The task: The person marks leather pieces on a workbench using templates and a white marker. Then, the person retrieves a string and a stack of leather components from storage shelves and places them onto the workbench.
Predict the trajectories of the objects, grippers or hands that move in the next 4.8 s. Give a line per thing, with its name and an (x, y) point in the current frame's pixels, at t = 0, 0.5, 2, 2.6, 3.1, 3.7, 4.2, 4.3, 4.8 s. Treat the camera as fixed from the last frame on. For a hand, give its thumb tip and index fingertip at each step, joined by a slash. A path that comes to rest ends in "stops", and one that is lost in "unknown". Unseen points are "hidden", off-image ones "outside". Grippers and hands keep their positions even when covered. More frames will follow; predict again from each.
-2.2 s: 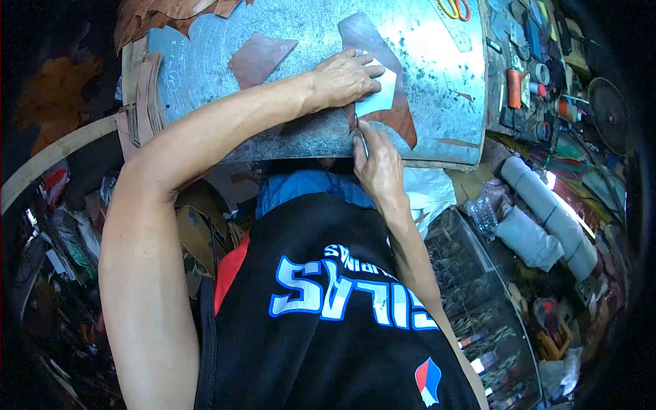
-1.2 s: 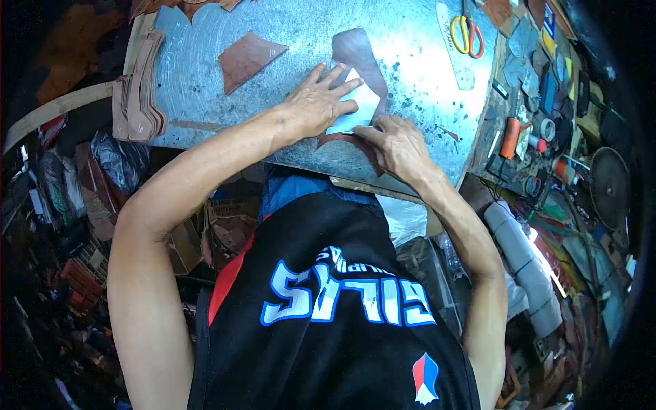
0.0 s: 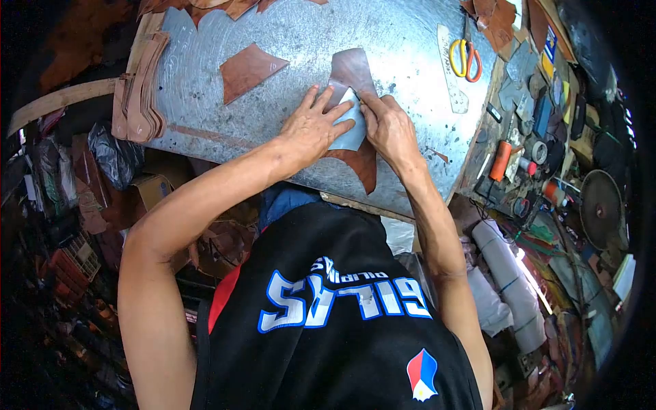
white paper template: (350, 121) (350, 121) (350, 121) (379, 134) (384, 151) (384, 114) stops
metal-handled cutting knife: (359, 99) hidden (373, 141) (397, 166) (423, 168) (459, 163) (477, 160) stops
single brown leather cutout: hidden hidden hidden (343, 126) (395, 128) (338, 85) (320, 89) (315, 91) (315, 91)
white marker: hidden hidden hidden hidden hidden hidden hidden (499, 165) (408, 143)
left hand: (322, 137)/(353, 121) (323, 133)/(354, 123) (324, 156)/(346, 107) (320, 159)/(339, 98) (385, 136)/(377, 133) (335, 93)/(332, 91) (311, 116)/(322, 115) (295, 131)/(293, 125) (251, 81)/(240, 55)
right hand: (368, 109)/(366, 96) (409, 148)/(405, 134) (363, 145)/(382, 133) (391, 143)/(392, 148) (409, 163)/(413, 142) (486, 151)/(487, 152) (487, 161)/(493, 152) (496, 167)/(501, 160) (406, 152)/(406, 141)

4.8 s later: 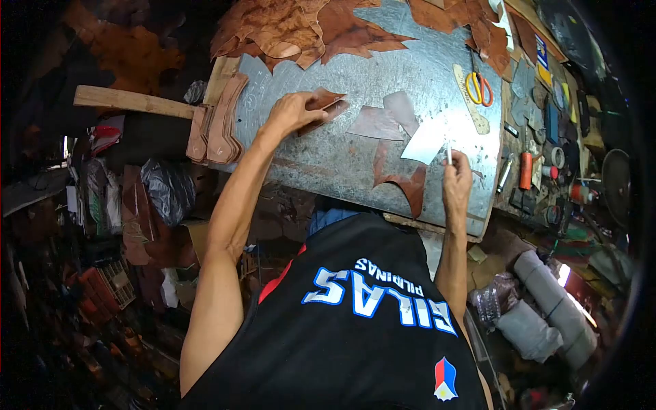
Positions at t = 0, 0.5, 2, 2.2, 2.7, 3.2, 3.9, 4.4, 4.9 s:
small stack of brown leather cutouts: (322, 107) (323, 106) (273, 120) (320, 129) (380, 122) (383, 127) (380, 119) (380, 119) (363, 118)
white marker: (449, 156) (425, 166) (377, 161) (417, 143) (435, 175) (427, 166) (407, 135) (409, 137) (418, 134)
left hand: (325, 117)/(312, 98) (323, 116)/(311, 97) (273, 121)/(270, 108) (313, 129)/(307, 113) (374, 137)/(378, 108) (369, 137)/(376, 117) (371, 125)/(370, 111) (369, 124)/(371, 112) (356, 112)/(358, 110)
right hand: (449, 163)/(447, 156) (423, 172)/(421, 167) (366, 164)/(363, 159) (400, 138)/(398, 138) (425, 165)/(422, 162) (437, 157)/(423, 157) (406, 134)/(403, 129) (408, 135)/(404, 132) (421, 136)/(411, 131)

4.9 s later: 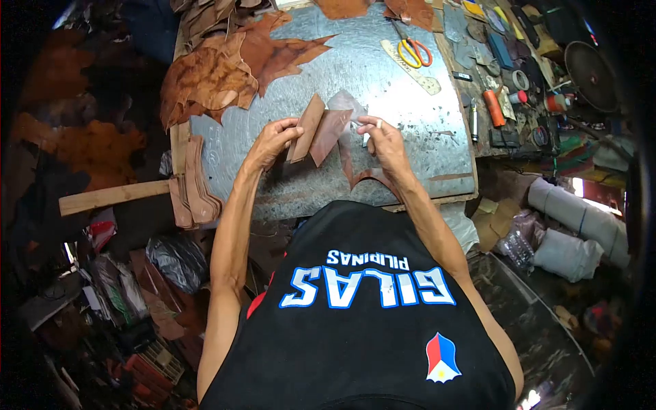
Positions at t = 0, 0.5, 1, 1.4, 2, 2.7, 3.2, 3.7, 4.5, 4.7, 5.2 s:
small stack of brown leather cutouts: (314, 131) (307, 174) (307, 180) (307, 179) (292, 166) (227, 143) stops
white marker: (367, 124) (357, 168) (339, 168) (337, 169) (352, 157) (337, 146) (297, 124) (299, 127) (300, 128) (299, 123) (330, 133)
left hand: (302, 130)/(306, 126) (294, 174)/(291, 164) (295, 181)/(291, 170) (294, 182)/(292, 171) (279, 186)/(277, 168) (280, 148)/(266, 131) (283, 143)/(275, 133) (283, 144)/(276, 133) (273, 135)/(273, 130) (273, 135)/(272, 131) (272, 130)/(264, 117)
right hand: (371, 125)/(360, 124) (353, 141)/(347, 155) (335, 167)/(333, 164) (336, 169)/(332, 165) (354, 153)/(346, 152) (335, 145)/(329, 145) (292, 126)/(291, 124) (295, 126)/(292, 128) (296, 128)/(295, 128) (296, 122)/(294, 124) (327, 112)/(322, 123)

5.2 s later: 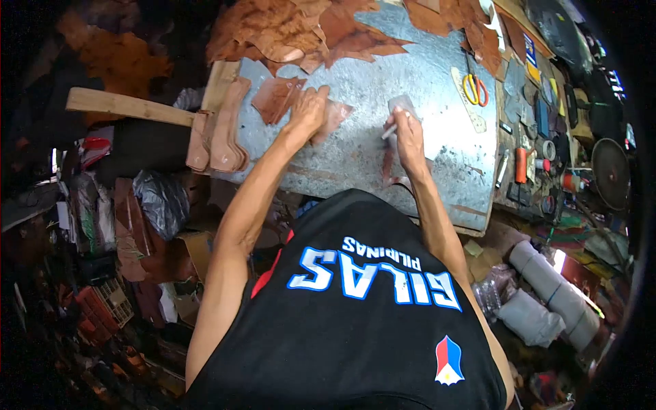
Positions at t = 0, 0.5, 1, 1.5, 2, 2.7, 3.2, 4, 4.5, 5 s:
small stack of brown leather cutouts: (277, 98) (281, 96) (307, 112) (359, 117) (344, 120) (363, 119) (347, 131) (344, 132) (339, 141) (273, 119)
brown pointed leather cutout: (330, 119) (340, 154) (353, 137) hidden hidden hidden hidden hidden hidden hidden
white marker: (391, 130) (371, 144) (383, 126) (378, 138) (379, 135) (380, 131) (367, 142) (373, 145) (376, 146) (412, 187)
left hand: (330, 104)/(326, 89) (284, 88)/(276, 81) (306, 104)/(307, 97) (353, 112)/(348, 89) (321, 105)/(333, 100) (348, 111)/(352, 107) (340, 136)/(338, 125) (341, 137)/(335, 128) (334, 139)/(337, 133) (267, 108)/(262, 100)
right hand: (397, 111)/(385, 118) (362, 148)/(360, 144) (374, 128)/(372, 127) (362, 133)/(364, 114) (356, 130)/(364, 103) (365, 127)/(375, 112) (362, 138)/(365, 120) (358, 147)/(367, 122) (359, 139)/(357, 139) (409, 179)/(396, 181)

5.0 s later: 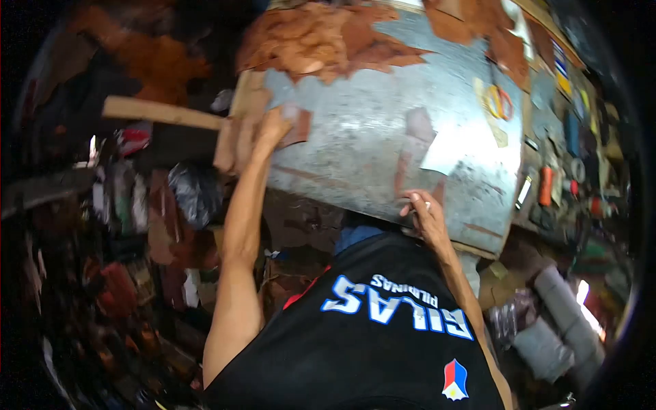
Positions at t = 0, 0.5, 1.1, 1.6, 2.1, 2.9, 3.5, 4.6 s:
long brown leather scrap: (418, 164) (418, 164) (448, 169) (455, 277) hidden hidden hidden hidden
white marker: (418, 202) (440, 193) (465, 182) (454, 303) (551, 233) (566, 204) hidden hidden
thick stack of leather components: hidden hidden hidden hidden (555, 183) (555, 183) (551, 178) (484, 167)
worn beige pattern template: hidden (558, 184) (558, 184) (558, 184) (558, 184) (558, 184) (555, 175) (501, 169)
left hand: (288, 117)/(285, 109) (377, 148)/(373, 127) (434, 210)/(444, 204) (459, 254)/(475, 247) (443, 238)/(453, 220) (465, 217)/(463, 199) (470, 218)/(471, 200) (491, 172)/(490, 167)
right hand: (414, 194)/(403, 195) (448, 176)/(462, 158) (455, 183)/(448, 164) (450, 295)/(444, 298) (552, 226)/(554, 226) (567, 198)/(567, 197) (552, 183)/(556, 186) (506, 168)/(493, 170)

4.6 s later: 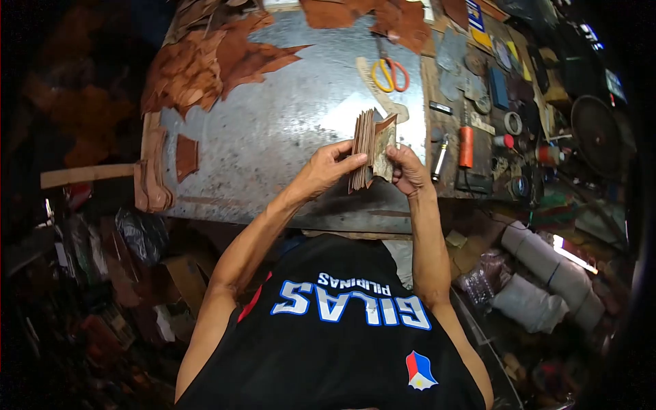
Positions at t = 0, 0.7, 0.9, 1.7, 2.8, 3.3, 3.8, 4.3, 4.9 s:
white marker: hidden hidden hidden hidden hidden hidden hidden (305, 161) (319, 186)
thick stack of leather components: (362, 151) (300, 157) (299, 158) (289, 157) (290, 166) (291, 162) (290, 163) (276, 171) (272, 179)
worn beige pattern template: (384, 147) (326, 155) (324, 154) (312, 162) (382, 169) stops
left hand: (362, 156)/(369, 149) (287, 164)/(301, 152) (284, 163)/(298, 150) (288, 170)/(287, 159) (277, 175)/(276, 146) (283, 170)/(278, 145) (278, 171)/(269, 146) (271, 173)/(270, 159) (265, 179)/(263, 164)
right hand: (389, 144)/(379, 150) (328, 152)/(321, 158) (328, 150)/(317, 157) (316, 161)/(318, 166) (303, 172)/(302, 152) (300, 178)/(310, 151) (300, 171)/(308, 148) (299, 162)/(306, 149) (310, 179)/(309, 182)

